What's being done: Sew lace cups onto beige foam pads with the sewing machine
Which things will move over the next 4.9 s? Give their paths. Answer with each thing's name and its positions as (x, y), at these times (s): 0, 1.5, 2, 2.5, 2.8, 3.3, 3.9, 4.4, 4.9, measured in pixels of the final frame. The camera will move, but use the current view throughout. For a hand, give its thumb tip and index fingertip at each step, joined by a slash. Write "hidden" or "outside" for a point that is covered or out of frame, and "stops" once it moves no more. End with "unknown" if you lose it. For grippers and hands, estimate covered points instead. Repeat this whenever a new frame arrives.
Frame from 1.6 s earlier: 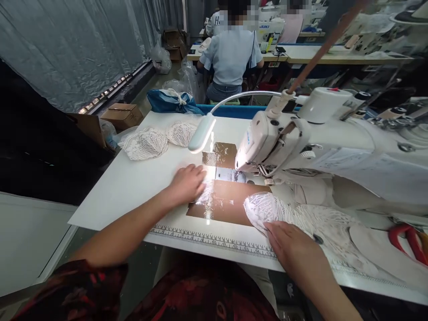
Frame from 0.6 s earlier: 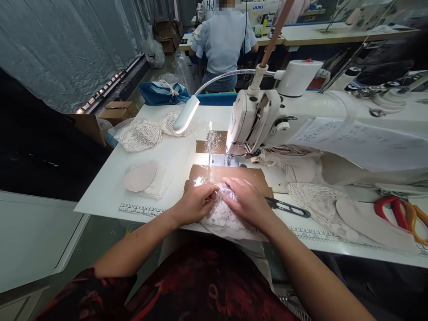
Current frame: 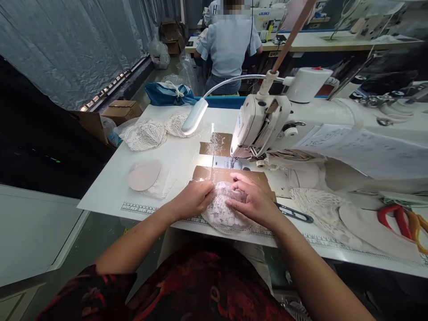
white lace cup with beige foam pad: (226, 208) (231, 220) (208, 191) (210, 169) (212, 168) (213, 166) (214, 163) (213, 177) (220, 197)
left hand: (215, 193)/(210, 199) (229, 202)/(229, 208) (198, 167)/(192, 177) (226, 181)/(227, 184) (231, 178)/(227, 183) (231, 170)/(233, 169) (228, 167)/(232, 162) (216, 184)/(227, 185) (226, 189)/(233, 181)
right hand: (228, 200)/(230, 195) (232, 200)/(233, 204) (245, 192)/(242, 191) (244, 178)/(234, 180) (241, 184)/(232, 185) (244, 180)/(232, 175) (245, 181)/(231, 173) (243, 178)/(233, 174) (243, 182)/(232, 175)

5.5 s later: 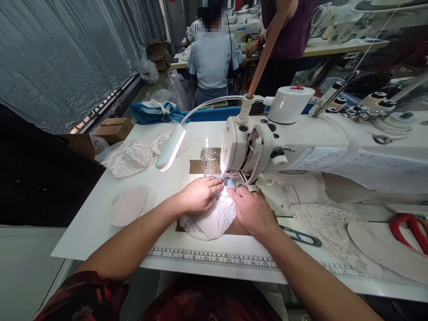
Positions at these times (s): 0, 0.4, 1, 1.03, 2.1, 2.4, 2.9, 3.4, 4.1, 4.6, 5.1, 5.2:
white lace cup with beige foam pad: (210, 212) (210, 204) (208, 204) (208, 205) (202, 201) (202, 201) (202, 201) (203, 196) (201, 183) (199, 179) (204, 193) (205, 201)
left hand: (215, 198)/(224, 186) (217, 202)/(222, 195) (215, 200)/(213, 204) (214, 200)/(213, 204) (217, 214)/(226, 209) (219, 214)/(228, 209) (215, 213)/(227, 203) (213, 208)/(225, 197) (213, 194)/(225, 192) (213, 187)/(223, 182) (213, 192)/(212, 190) (215, 196)/(211, 196)
right hand: (238, 198)/(228, 191) (243, 200)/(232, 194) (238, 205)/(228, 200) (238, 204)/(228, 199) (242, 216)/(231, 218) (245, 213)/(231, 211) (244, 214)/(232, 215) (240, 212)/(230, 212) (238, 202)/(226, 194) stops

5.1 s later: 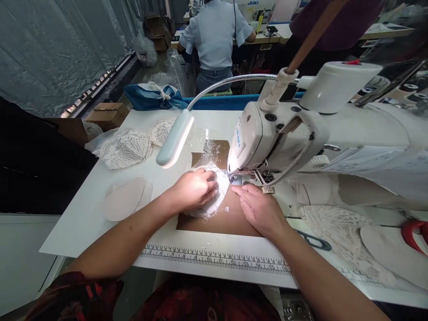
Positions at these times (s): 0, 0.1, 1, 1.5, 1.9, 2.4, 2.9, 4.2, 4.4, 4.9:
white lace cup with beige foam pad: (207, 190) (208, 198) (209, 200) (210, 190) (210, 184) (209, 181) stops
left hand: (218, 189)/(216, 186) (219, 194)/(215, 192) (220, 196)/(230, 186) (221, 194)/(230, 189) (223, 193)/(230, 185) (221, 192)/(226, 185) (222, 191)/(216, 194) (225, 197)/(229, 187) (223, 204)/(228, 191) (224, 200)/(223, 199)

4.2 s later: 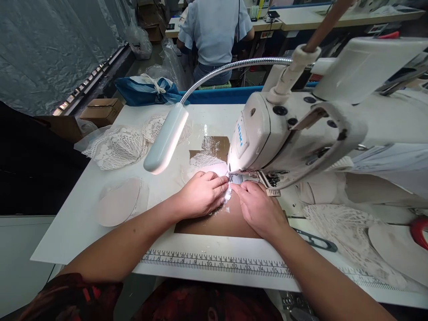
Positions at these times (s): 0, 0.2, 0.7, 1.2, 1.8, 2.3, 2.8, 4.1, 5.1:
white lace cup with beige foam pad: (209, 178) (209, 179) (210, 177) (209, 177) (209, 176) (209, 176) (209, 174) (212, 171) (207, 170)
left hand: (225, 198)/(229, 186) (223, 206)/(228, 191) (224, 202)/(223, 200) (227, 192)/(222, 196) (226, 193)/(222, 197) (224, 196)/(225, 195) (226, 193)/(227, 190) (215, 195)/(220, 192) (222, 194)/(226, 190)
right hand: (245, 196)/(230, 186) (244, 195)/(231, 185) (240, 194)/(231, 190) (239, 196)/(231, 197) (234, 192)/(230, 193) (242, 204)/(231, 201) (243, 198)/(230, 188) (229, 191)/(229, 191) (240, 199)/(228, 188)

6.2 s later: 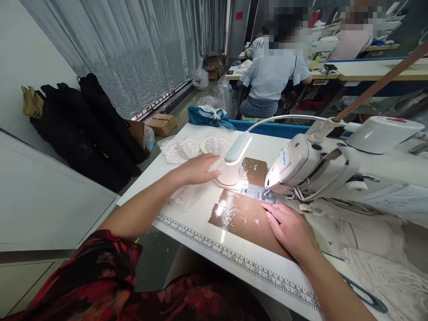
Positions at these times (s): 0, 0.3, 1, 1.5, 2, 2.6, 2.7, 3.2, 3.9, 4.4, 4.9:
white lace cup with beige foam pad: (187, 193) (179, 190) (246, 243) (248, 236) (249, 232) (245, 225) (244, 224) (242, 214) (240, 210) (239, 207) (240, 202)
left hand: (219, 172)/(218, 163) (177, 181)/(172, 186) (242, 216)/(259, 204) (258, 207)/(252, 205) (257, 201)/(259, 201) (256, 213)/(262, 202) (255, 211)/(263, 202) (254, 205)/(265, 197) (258, 216)/(262, 209) (256, 210)/(261, 204) (253, 205)/(264, 205)
right hand: (271, 213)/(261, 204) (271, 214)/(261, 206) (265, 231)/(266, 239) (274, 221)/(271, 228) (270, 217)/(264, 216) (271, 216)/(263, 208) (271, 216)/(264, 208) (271, 212)/(265, 204) (276, 215)/(262, 206) stops

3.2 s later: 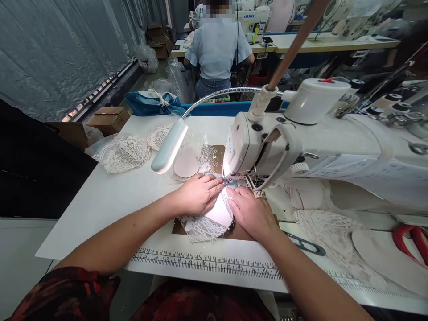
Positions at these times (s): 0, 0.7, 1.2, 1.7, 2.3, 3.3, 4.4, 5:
white lace cup with beige foam pad: (207, 210) (204, 207) (203, 204) (203, 198) (207, 194) (205, 184) stops
left hand: (217, 198)/(225, 185) (221, 209)/(224, 199) (218, 203)/(223, 194) (215, 199)/(226, 194) (219, 197)/(226, 190) (218, 203)/(224, 190) (213, 200)/(222, 198) (216, 201)/(227, 191)

